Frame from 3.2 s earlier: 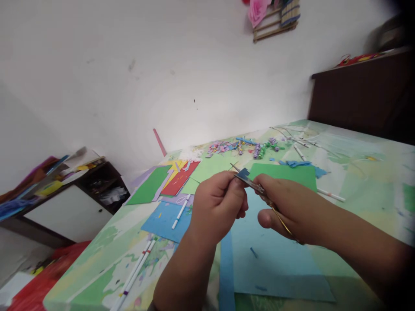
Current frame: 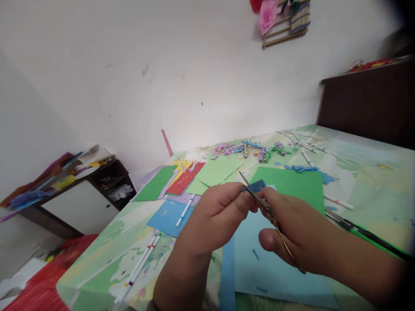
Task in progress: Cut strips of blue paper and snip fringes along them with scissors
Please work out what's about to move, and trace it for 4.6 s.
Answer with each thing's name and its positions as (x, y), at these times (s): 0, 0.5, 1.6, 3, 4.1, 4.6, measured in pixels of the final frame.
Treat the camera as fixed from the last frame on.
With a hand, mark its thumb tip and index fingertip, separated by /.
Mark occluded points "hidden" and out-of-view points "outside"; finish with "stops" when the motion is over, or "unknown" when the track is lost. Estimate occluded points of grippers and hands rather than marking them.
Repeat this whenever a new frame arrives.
gold-handled scissors: (268, 212) (266, 211) (265, 205) (265, 203) (264, 198) (292, 167)
small fringed blue paper piece: (256, 187) (255, 188) (253, 182) (253, 181) (237, 167) (250, 179)
left hand: (253, 192)/(258, 210) (253, 196)/(257, 213) (246, 193)/(252, 201) (249, 191)/(251, 201) (232, 174)/(230, 186) (244, 187)/(240, 194)
right hand: (253, 235)/(257, 216) (246, 227)/(258, 216) (247, 222)/(263, 213) (249, 219)/(266, 214) (252, 209)/(256, 206) (260, 180)/(271, 172)

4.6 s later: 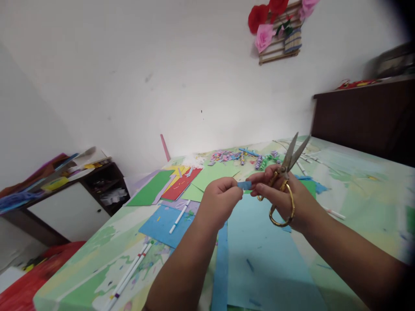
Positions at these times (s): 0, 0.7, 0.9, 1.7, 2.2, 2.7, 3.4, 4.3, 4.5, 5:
gold-handled scissors: (283, 175) (269, 178) (266, 182) (267, 194) (268, 198) (273, 205) (269, 198) (268, 202) (269, 208) (273, 210)
small fringed blue paper piece: (244, 185) (254, 186) (244, 183) (246, 191) (250, 198) (250, 204) (249, 203) (253, 202) (254, 207) (254, 210)
left hand: (238, 193)/(234, 199) (250, 183)/(255, 184) (243, 177)/(244, 181) (247, 185)/(246, 183) (249, 193)/(252, 194) (247, 201)/(250, 203) (246, 201)/(252, 199) (249, 201)/(252, 202) (247, 208)/(250, 210) (248, 209)/(250, 209)
right hand: (253, 186)/(265, 179) (253, 181)/(255, 182) (248, 189)/(255, 181) (250, 209)/(255, 198) (253, 214)/(254, 199) (260, 226)/(260, 209) (260, 225)/(271, 206) (253, 226)/(254, 201) (258, 236)/(255, 207) (258, 237)/(265, 217)

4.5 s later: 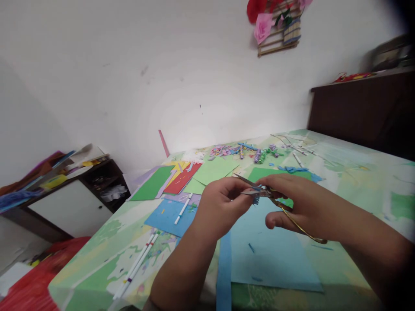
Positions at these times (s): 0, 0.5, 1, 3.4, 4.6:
small fringed blue paper piece: (256, 196) (256, 198) (251, 190) (283, 214) (283, 214)
long blue paper strip: (224, 264) (224, 264) (224, 264) (223, 247) (206, 223)
left hand: (251, 196)/(254, 197) (252, 196)/(254, 197) (251, 189)/(252, 189) (232, 214)/(226, 207) (215, 182)/(214, 180)
right hand: (261, 220)/(258, 196) (261, 221)/(267, 204) (261, 214)/(261, 193) unknown

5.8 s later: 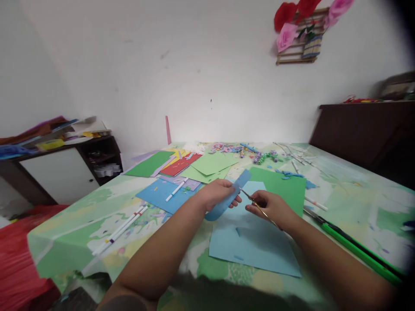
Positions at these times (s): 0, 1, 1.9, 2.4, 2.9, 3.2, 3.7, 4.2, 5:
gold-handled scissors: (258, 206) (255, 207) (257, 208) (258, 206) (259, 205) (259, 204) (257, 202) (263, 195) (258, 202)
long blue paper strip: (227, 197) (224, 197) (223, 199) (222, 200) (225, 199) (226, 198) (212, 202) (188, 210) (188, 210)
small blue paper rectangle: hidden hidden hidden hidden hidden hidden (238, 202) (224, 205) (241, 193)
left hand: (241, 190)/(240, 195) (236, 189)/(235, 195) (238, 188)/(237, 197) (240, 188)/(240, 197) (240, 188)/(241, 198) (242, 188)/(241, 197) (232, 181)/(232, 191) (224, 206)/(222, 203) (247, 192)/(247, 198)
right hand: (246, 207)/(252, 205) (244, 210)/(255, 209) (244, 211)/(254, 209) (246, 212)/(256, 208) (247, 212)/(261, 208) (247, 211)/(263, 208) (248, 208)/(262, 207) (253, 195)/(255, 196) (250, 208)/(254, 206)

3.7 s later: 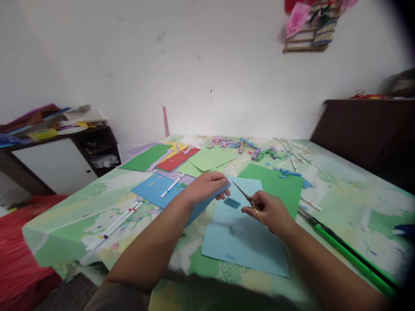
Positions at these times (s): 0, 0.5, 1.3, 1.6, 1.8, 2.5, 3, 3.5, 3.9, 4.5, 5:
gold-handled scissors: (252, 203) (258, 196) (253, 203) (246, 209) (245, 213) (248, 212) stops
long blue paper strip: (204, 205) (181, 208) stops
small blue paper rectangle: (232, 203) (218, 203) (236, 193) (233, 201) (232, 203) (232, 200) (231, 203) stops
left hand: (227, 181)/(227, 191) (218, 204)/(217, 201) (242, 192)/(242, 198) (237, 202)/(238, 207) (235, 205)/(237, 209) (237, 202)/(236, 209) (236, 206)/(234, 214) stops
right hand: (242, 208)/(256, 208) (248, 195)/(251, 195) (244, 209)/(248, 206) (238, 218)/(244, 215) (236, 220)/(240, 215) (237, 220)/(240, 216) (236, 226)/(246, 223) (235, 227)/(247, 223) (235, 228)/(247, 221) (237, 227)/(245, 221) (237, 230)/(241, 218)

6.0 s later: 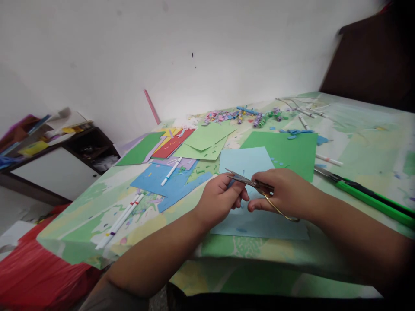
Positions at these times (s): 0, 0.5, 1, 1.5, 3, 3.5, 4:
right hand: (246, 208)/(263, 196) (246, 206)/(256, 191) (246, 209)/(254, 197) (248, 213)/(263, 196) (247, 204)/(260, 197) (248, 208)/(252, 192) (247, 206)/(261, 199)

